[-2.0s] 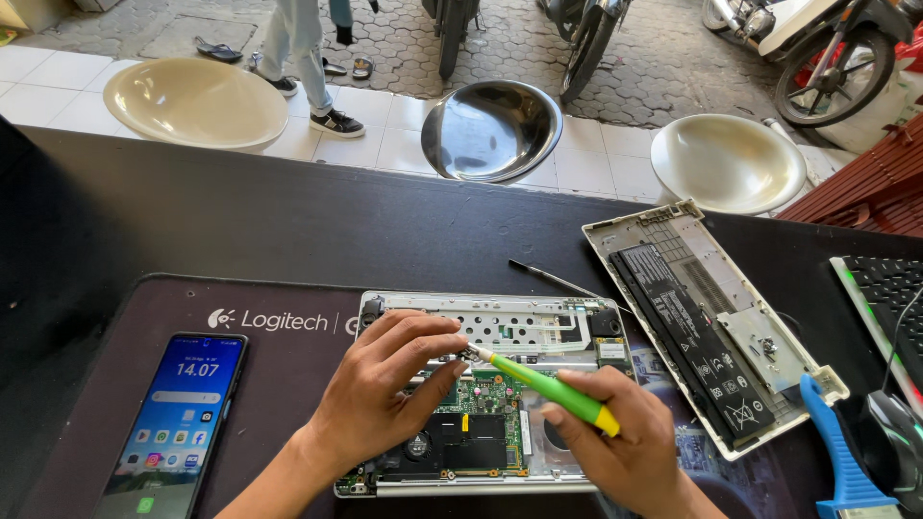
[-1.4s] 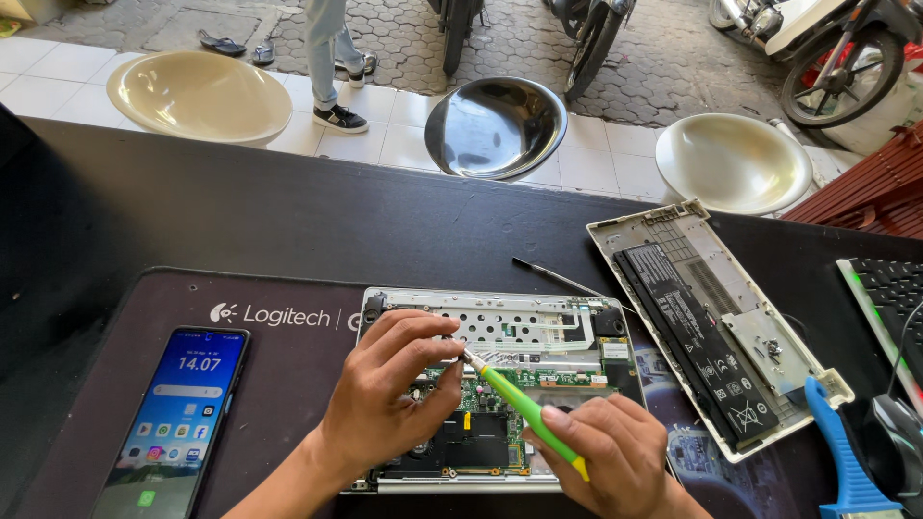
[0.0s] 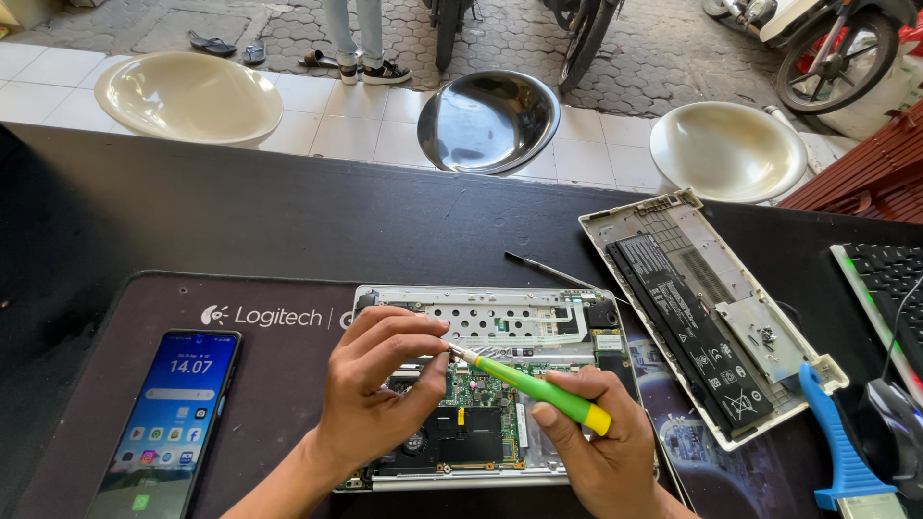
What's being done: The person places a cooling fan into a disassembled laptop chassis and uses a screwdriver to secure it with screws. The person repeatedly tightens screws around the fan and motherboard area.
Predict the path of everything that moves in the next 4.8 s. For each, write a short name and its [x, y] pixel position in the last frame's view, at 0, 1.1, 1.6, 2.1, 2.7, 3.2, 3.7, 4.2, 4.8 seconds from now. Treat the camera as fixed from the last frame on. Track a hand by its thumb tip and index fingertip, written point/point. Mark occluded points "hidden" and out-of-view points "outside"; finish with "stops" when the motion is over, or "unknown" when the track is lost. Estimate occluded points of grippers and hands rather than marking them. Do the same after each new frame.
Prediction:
green and yellow screwdriver: [534, 386] [534, 374] [527, 378] [560, 353] [542, 354] [532, 353] [573, 387] [623, 402] [556, 334]
left hand: [451, 350]/[457, 354] [446, 346]/[462, 340] [453, 355]/[465, 355] [407, 311]/[410, 312] [410, 322]/[419, 319] [419, 318]/[426, 318] [435, 330]/[450, 335] [488, 371]/[493, 372] [483, 374]/[502, 370]
right hand: [531, 408]/[546, 378] [541, 398]/[549, 370] [532, 395]/[540, 367] [585, 363]/[577, 346] [578, 361]/[566, 343] [578, 357]/[554, 349] [591, 416]/[601, 381] [661, 425]/[661, 392] [553, 339]/[565, 323]

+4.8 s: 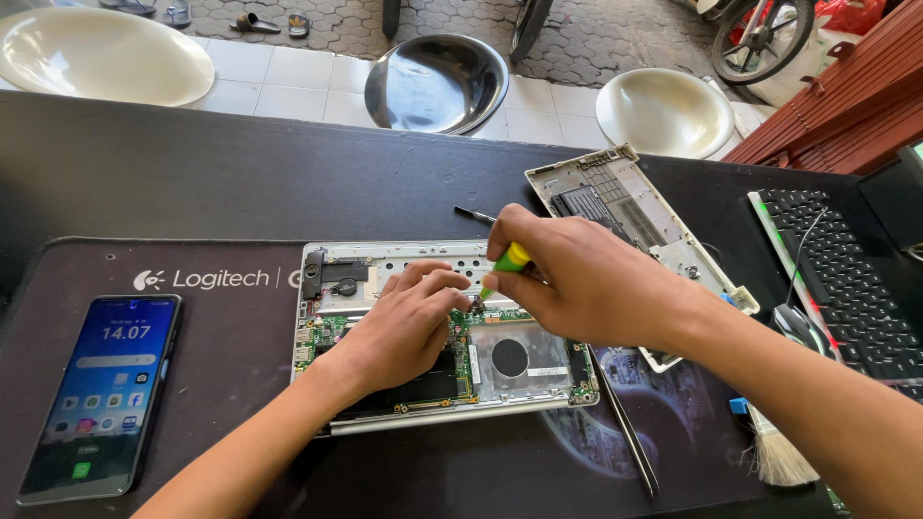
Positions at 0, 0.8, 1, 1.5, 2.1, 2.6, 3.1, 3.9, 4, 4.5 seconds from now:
green and yellow screwdriver: [500, 271] [476, 260] [475, 262] [477, 270] [479, 279] [472, 278] [482, 278] [477, 281] [477, 282] [484, 272]
left hand: [438, 325]/[457, 320] [432, 327]/[444, 324] [434, 328]/[445, 324] [425, 322]/[436, 320] [394, 304]/[406, 301] [398, 313]/[408, 308] [396, 308]/[407, 304] [397, 310]/[411, 306] [396, 308]/[409, 304] [391, 299]/[407, 291]
right hand: [498, 275]/[509, 260] [470, 272]/[479, 256] [470, 262]/[480, 248] [478, 258]/[488, 252] [483, 262]/[497, 258] [467, 256]/[476, 232] [489, 257]/[489, 240] [484, 261]/[488, 265] [480, 257]/[482, 265] [488, 243]/[488, 249]

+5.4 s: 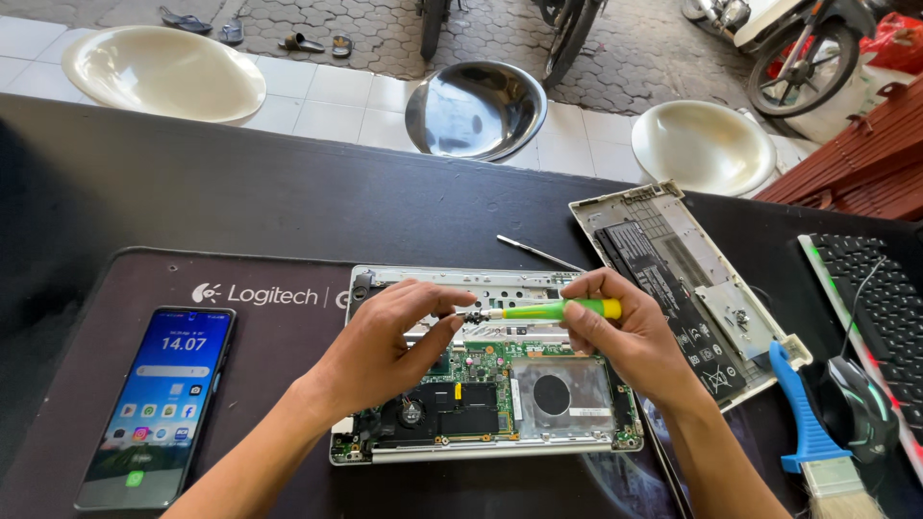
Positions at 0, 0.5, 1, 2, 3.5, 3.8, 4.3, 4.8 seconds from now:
green and yellow screwdriver: [539, 311] [541, 318] [546, 320] [553, 313] [373, 316] [350, 314] [335, 318] [333, 317]
left hand: [451, 326]/[476, 304] [455, 332]/[480, 311] [463, 332]/[476, 326] [417, 285]/[414, 291] [346, 351]/[361, 318] [329, 362]/[355, 310] [323, 361]/[347, 317] [323, 358]/[346, 321]
right hand: [576, 303]/[565, 293] [572, 317]/[570, 300] [570, 316]/[566, 301] [592, 322]/[592, 305] [390, 306]/[393, 291] [361, 305]/[370, 292] [350, 325]/[349, 318] [351, 312]/[353, 308]

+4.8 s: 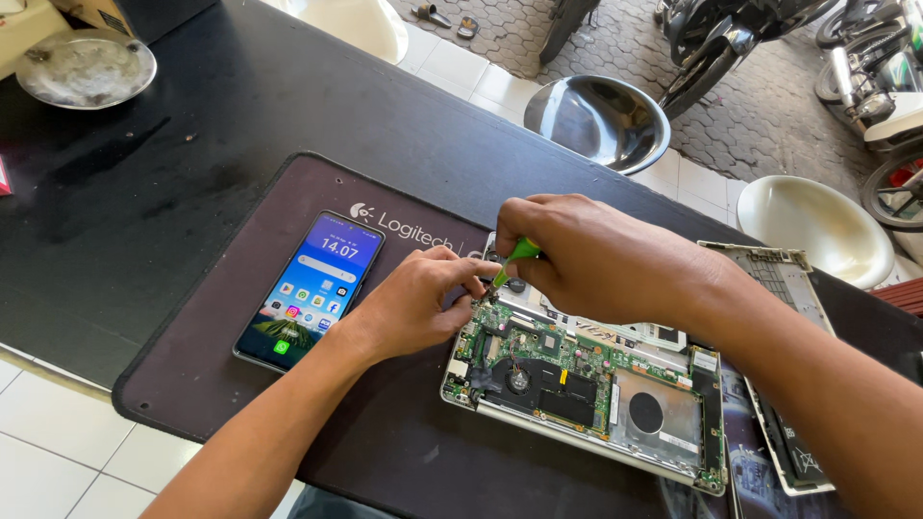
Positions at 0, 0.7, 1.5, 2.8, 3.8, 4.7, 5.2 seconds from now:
green and yellow screwdriver: [509, 267] [506, 274] [508, 269] [507, 275] [512, 251] [571, 274] [590, 317]
left hand: [461, 302]/[494, 277] [459, 298]/[490, 275] [458, 293]/[484, 275] [457, 290]/[482, 276] [455, 288]/[482, 274] [489, 303]/[510, 284] [510, 318]/[530, 294]
right hand: [528, 267]/[529, 265] [510, 251]/[521, 239] [514, 260]/[518, 229] [498, 249]/[509, 235] [502, 256]/[501, 226] [583, 250]/[596, 236] [623, 316]/[621, 293]

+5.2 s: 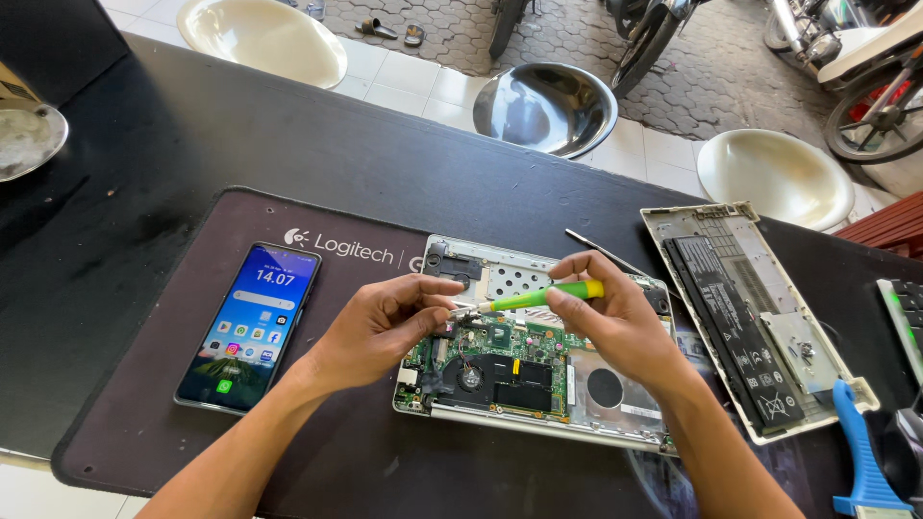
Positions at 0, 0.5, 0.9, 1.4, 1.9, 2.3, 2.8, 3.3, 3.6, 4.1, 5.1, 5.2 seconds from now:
green and yellow screwdriver: [528, 300] [529, 304] [528, 309] [528, 312] [520, 314] [517, 319] [540, 305] [543, 296] [539, 301] [558, 330] [648, 346] [640, 348]
left hand: [443, 314]/[460, 287] [443, 313]/[460, 292] [443, 315]/[464, 295] [447, 316]/[467, 295] [445, 315]/[459, 309] [450, 303]/[454, 309] [415, 265]/[413, 268] [416, 270]/[424, 264] [410, 273]/[423, 265] [416, 293]/[433, 282] [544, 369]/[553, 363] [537, 369]/[553, 366]
right hand: [558, 294]/[555, 271] [564, 287]/[556, 283] [567, 282]/[554, 291] [565, 285]/[553, 293] [549, 306]/[546, 301] [532, 318]/[537, 308] [580, 296]/[572, 293] [583, 297]/[579, 290] [578, 309]/[580, 298] [595, 349]/[606, 334] [667, 340]/[673, 335] [660, 342]/[671, 341]

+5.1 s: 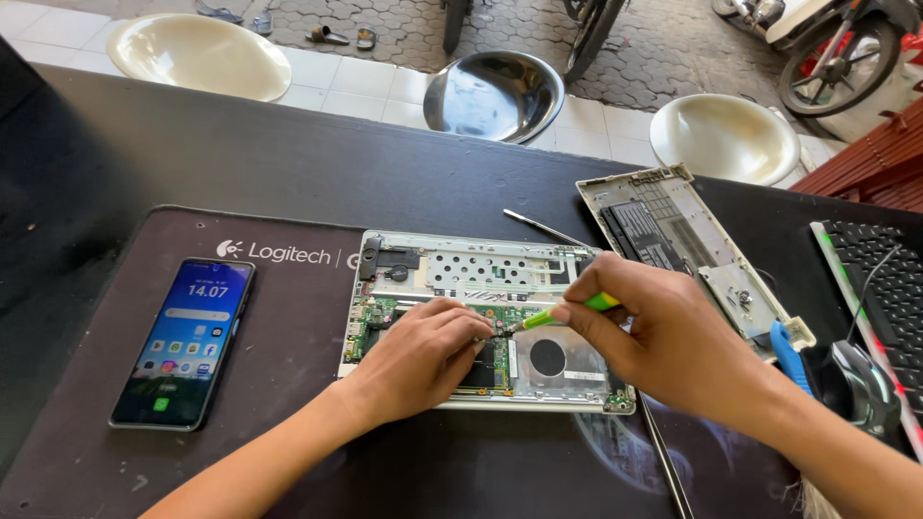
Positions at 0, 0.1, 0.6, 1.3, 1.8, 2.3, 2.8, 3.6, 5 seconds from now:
green and yellow screwdriver: [552, 316] [546, 318] [531, 313] [514, 319] [521, 303] [513, 309] [510, 320] [518, 312] [517, 308]
left hand: [474, 353]/[483, 345] [472, 354]/[487, 348] [468, 360]/[485, 356] [435, 325]/[451, 319] [451, 360]/[453, 345] [455, 374]/[454, 352] [436, 340]/[442, 318] [425, 322]/[432, 304] [426, 325]/[432, 308]
right hand: [569, 307]/[574, 302] [563, 310]/[573, 309] [540, 313]/[554, 307] [535, 327]/[532, 321] [516, 313]/[523, 290] [525, 312]/[521, 287] [515, 304]/[524, 287] [518, 313]/[524, 287] [517, 307]/[517, 271]

